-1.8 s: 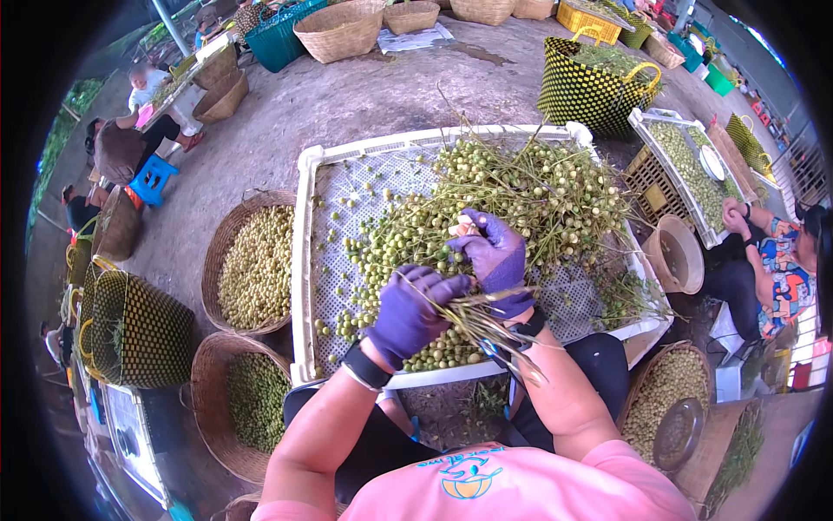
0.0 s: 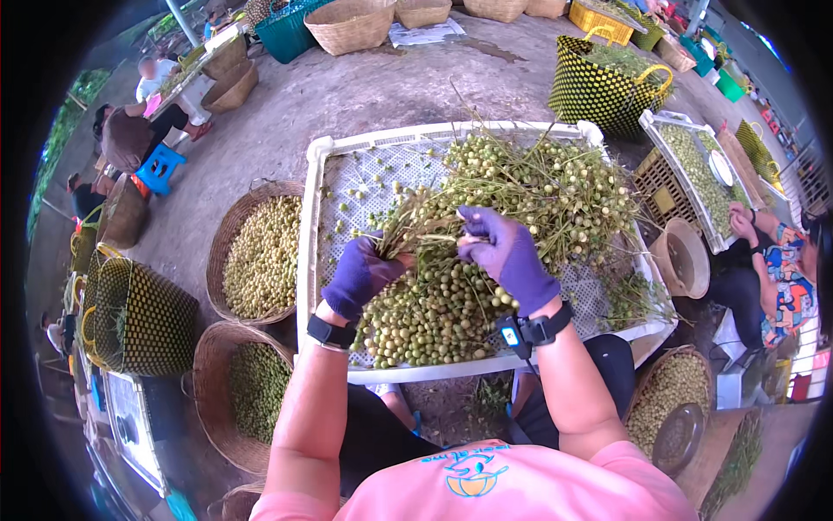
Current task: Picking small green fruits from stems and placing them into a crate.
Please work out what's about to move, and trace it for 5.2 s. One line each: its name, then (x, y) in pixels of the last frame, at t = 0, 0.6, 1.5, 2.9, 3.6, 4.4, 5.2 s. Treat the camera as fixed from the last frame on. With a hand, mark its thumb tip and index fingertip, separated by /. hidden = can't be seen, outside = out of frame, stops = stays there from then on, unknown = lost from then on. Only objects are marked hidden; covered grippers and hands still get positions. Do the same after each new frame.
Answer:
bundle of stripped stems: (394, 237) (398, 247) (403, 239) (350, 232) (335, 236) (326, 234) (382, 240)
left hand: (410, 261)/(411, 258) (422, 265)/(420, 261) (428, 253)/(424, 255) (387, 236)/(387, 229) (370, 232)/(372, 256) (355, 229)/(362, 238) (411, 246)/(412, 252)
right hand: (465, 244)/(458, 221) (419, 286)/(421, 249) (426, 278)/(431, 257) (457, 240)/(456, 229) (451, 261)/(444, 243) (466, 241)/(477, 215) (434, 283)/(446, 283)

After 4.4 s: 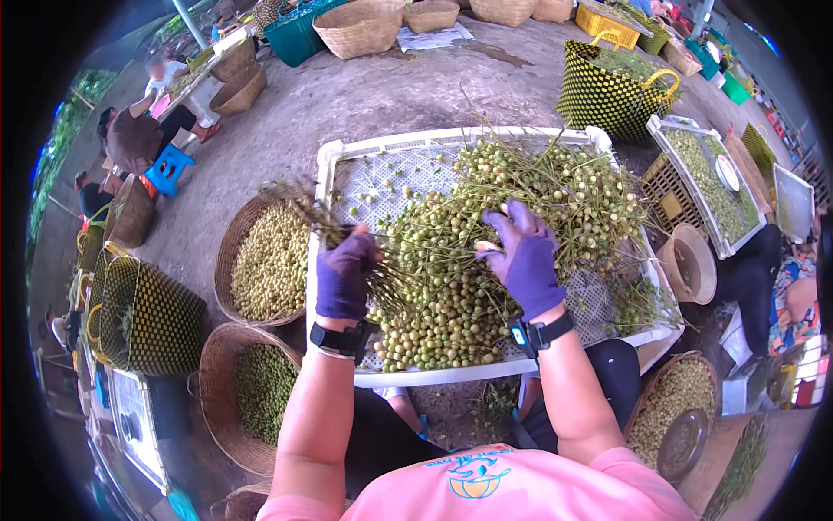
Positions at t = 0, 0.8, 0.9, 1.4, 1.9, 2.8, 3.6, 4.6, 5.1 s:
bundle of stripped stems: (338, 237) (394, 244) (395, 244) (389, 234) (397, 230) (425, 250) (378, 238) (343, 233) (387, 248)
left hand: (368, 232)/(374, 241) (423, 250)/(424, 256) (422, 247)/(423, 255) (408, 242)/(402, 240) (426, 236)/(424, 244) (446, 262)/(442, 255) (405, 236)/(405, 244) (379, 227)/(378, 234) (413, 262)/(412, 263)
right hand: (478, 245)/(489, 220) (446, 287)/(457, 287) (448, 286)/(457, 288) (479, 253)/(478, 250) (461, 263)/(468, 231) (437, 284)/(435, 243) (448, 271)/(448, 239) (431, 274)/(434, 247) (411, 293)/(411, 272)

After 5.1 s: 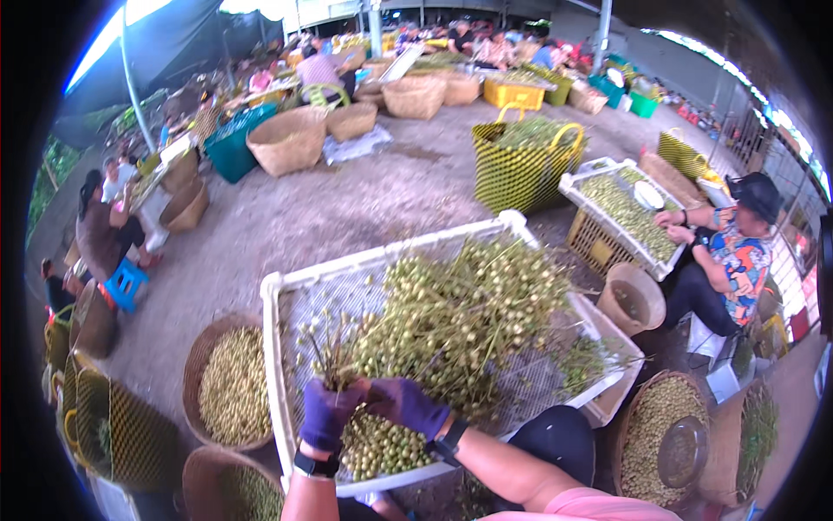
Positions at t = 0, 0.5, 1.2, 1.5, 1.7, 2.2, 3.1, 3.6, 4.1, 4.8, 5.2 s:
bundle of stripped stems: (337, 375) (327, 375) (331, 370) (312, 371) (354, 372) (336, 362) (292, 359) (389, 365) (318, 364) (329, 365) (304, 371)
left hand: (361, 384)/(361, 385) (351, 371)/(354, 372) (352, 364)/(352, 373) (339, 362)/(338, 371) (372, 374)/(369, 375) (364, 365)/(365, 374) (317, 359)/(316, 368) (392, 374)/(380, 372) (340, 365)/(342, 373) (346, 367)/(352, 372) (305, 358)/(323, 363)
right hand: (366, 410)/(363, 391) (380, 392)/(371, 374) (397, 387)/(385, 372) (383, 386)/(386, 366) (376, 396)/(374, 377) (387, 388)/(384, 382) (409, 365)/(399, 352) (413, 369)/(405, 363) (425, 342)/(415, 329) (395, 379)/(386, 368) (436, 341)/(420, 318)

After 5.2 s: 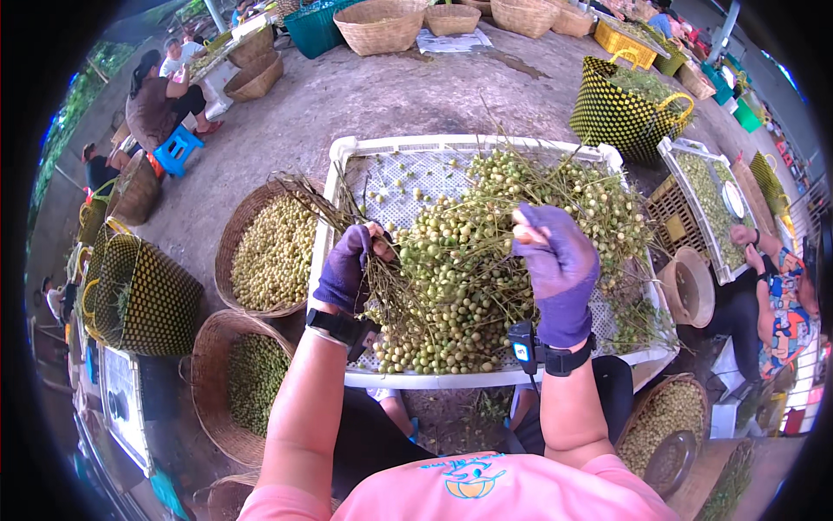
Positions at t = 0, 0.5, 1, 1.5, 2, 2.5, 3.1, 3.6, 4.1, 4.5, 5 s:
bundle of stripped stems: (359, 237) (418, 254) (410, 260) (365, 255) (354, 237) (385, 229) (380, 228) (365, 217) (381, 227) (443, 259) (422, 239)
left hand: (365, 222)/(383, 233) (442, 273)/(446, 265) (426, 277)/(424, 281) (387, 258)/(384, 260) (379, 246)/(376, 249) (408, 238)/(404, 244) (400, 238)/(397, 243) (391, 221)/(389, 226) (404, 238)/(399, 237) (450, 284)/(439, 268) (444, 260)/(441, 260)
right hand: (529, 235)/(523, 203) (455, 257)/(455, 234) (459, 287)/(462, 279) (574, 254)/(569, 246) (588, 305)/(605, 287) (474, 261)/(463, 217) (469, 235)/(455, 215) (488, 233)/(486, 228) (482, 273)/(478, 267) (481, 275)/(478, 263) (477, 248)/(490, 195)

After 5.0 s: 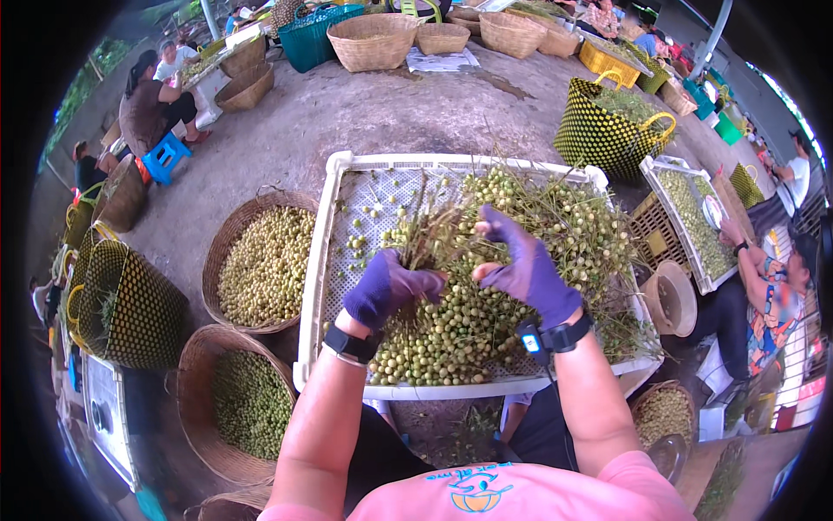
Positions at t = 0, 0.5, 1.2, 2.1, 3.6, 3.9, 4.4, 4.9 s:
bundle of stripped stems: (416, 258) (382, 253) (359, 252) (387, 244) (379, 251) (390, 260) (380, 262) (380, 255)
left hand: (438, 278)/(434, 278) (418, 272)/(415, 247) (381, 254)/(386, 255) (411, 254)/(411, 259) (404, 260)/(407, 272) (413, 267)/(408, 271) (402, 261)/(402, 268) (401, 254)/(403, 261)
right hand: (472, 266)/(483, 215) (472, 247)/(473, 233) (468, 271)/(480, 248) (423, 290)/(417, 266) (420, 292)/(431, 253) (416, 292)/(410, 277) (425, 286)/(423, 279) (425, 284)/(422, 269)

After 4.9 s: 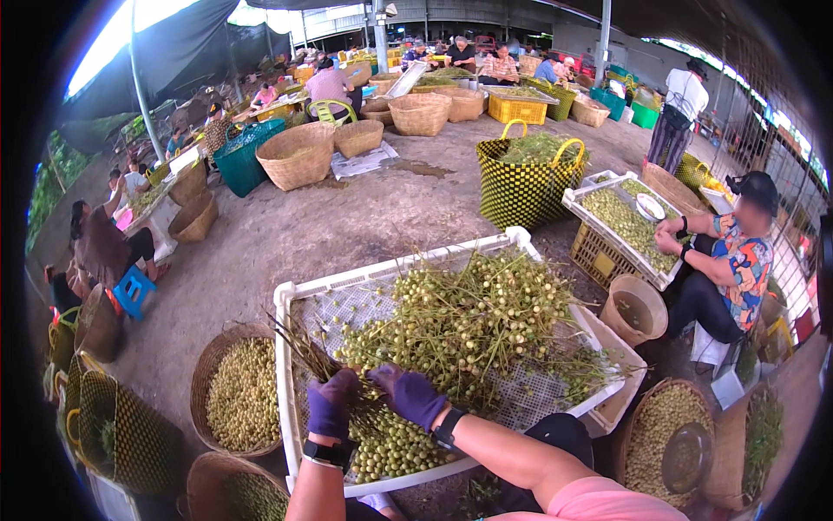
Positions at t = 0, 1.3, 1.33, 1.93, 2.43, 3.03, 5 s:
bundle of stripped stems: (331, 375) (311, 372) (315, 368) (346, 372) (320, 366) (310, 373) (263, 375)
left hand: (348, 370)/(352, 376) (325, 376)/(329, 376) (329, 373)/(333, 374) (364, 370)/(367, 374) (341, 367)/(347, 366) (332, 371)/(326, 368) (289, 369)/(290, 367)
right hand: (381, 389)/(375, 376) (383, 393)/(375, 392) (387, 393)/(380, 392) (370, 387)/(365, 360) (377, 397)/(366, 373) (379, 387)/(374, 378) (406, 362)/(401, 339)

